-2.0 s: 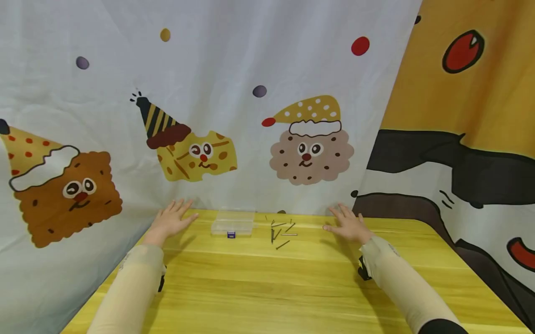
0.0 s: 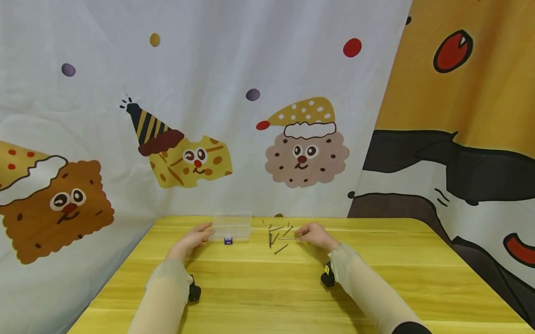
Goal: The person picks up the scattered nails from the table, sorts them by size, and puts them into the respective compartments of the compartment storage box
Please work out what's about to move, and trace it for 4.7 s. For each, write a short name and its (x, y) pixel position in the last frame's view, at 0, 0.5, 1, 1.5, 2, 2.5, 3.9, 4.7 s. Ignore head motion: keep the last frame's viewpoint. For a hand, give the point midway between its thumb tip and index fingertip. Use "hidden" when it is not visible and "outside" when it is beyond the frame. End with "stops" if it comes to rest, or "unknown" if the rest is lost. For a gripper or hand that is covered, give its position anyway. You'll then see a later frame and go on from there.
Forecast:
long metal nail: (288, 238) (288, 238) (287, 238) (288, 238) (287, 239) (288, 239) (280, 222) (260, 225)
right hand: (297, 237) (296, 239) (296, 239) (295, 240) (295, 239) (295, 240) (287, 223) (268, 224)

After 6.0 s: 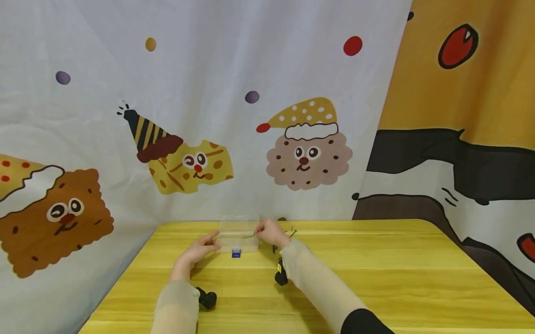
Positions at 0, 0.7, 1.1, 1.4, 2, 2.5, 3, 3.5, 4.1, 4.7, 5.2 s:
right hand: (255, 236) (267, 232) (285, 233) (292, 234) (300, 231) (298, 231) (298, 235) (300, 237) (302, 238) (301, 232) (300, 227)

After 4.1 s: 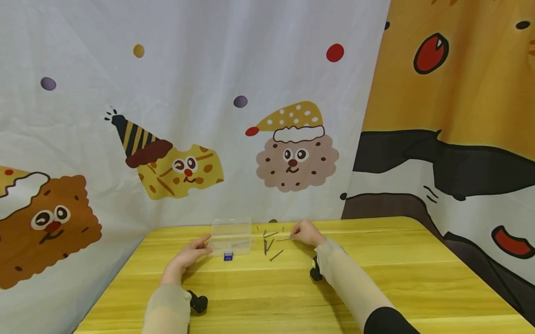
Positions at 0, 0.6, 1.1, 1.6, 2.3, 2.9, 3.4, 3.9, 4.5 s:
long metal nail: (283, 239) (282, 234) (281, 226) (278, 225) (266, 229) (253, 233) (247, 234) (244, 235) (241, 242)
right hand: (292, 239) (291, 232) (290, 227) (287, 226) (274, 230) (261, 232) (256, 236) (255, 237) (253, 238)

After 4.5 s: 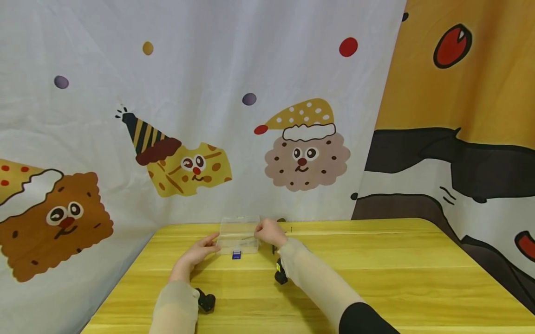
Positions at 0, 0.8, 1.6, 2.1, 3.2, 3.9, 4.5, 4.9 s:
long metal nail: (284, 255) (284, 255) (284, 255) (284, 255) (284, 256) (285, 254) (288, 238) (285, 232)
right hand: (260, 238) (270, 232) (292, 239) (291, 248) (291, 253) (293, 251) (296, 237) (296, 229)

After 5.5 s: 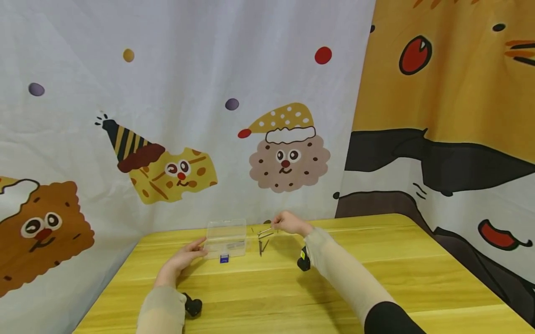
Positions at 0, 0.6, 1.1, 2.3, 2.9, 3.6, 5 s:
long metal nail: (266, 230) (252, 231) (243, 233) (236, 243) hidden hidden hidden
right hand: (273, 228) (261, 229) (254, 233) (246, 239) (259, 231) (272, 230) (271, 236)

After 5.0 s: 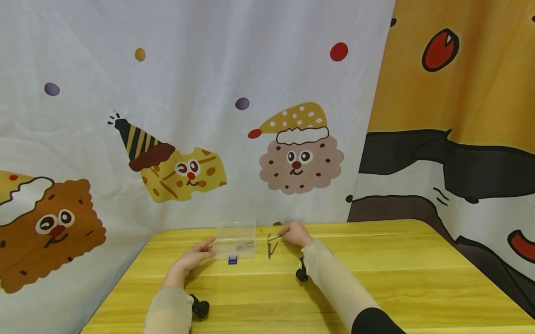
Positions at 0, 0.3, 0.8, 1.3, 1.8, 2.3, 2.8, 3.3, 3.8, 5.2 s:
long metal nail: (275, 238) (275, 240) (274, 240) (275, 241) (275, 240) (276, 241) (277, 240) (279, 234) (276, 231) (251, 236)
right hand: (281, 238) (282, 241) (282, 242) (283, 243) (286, 242) (285, 241) (287, 242) (288, 234) (284, 230) (257, 236)

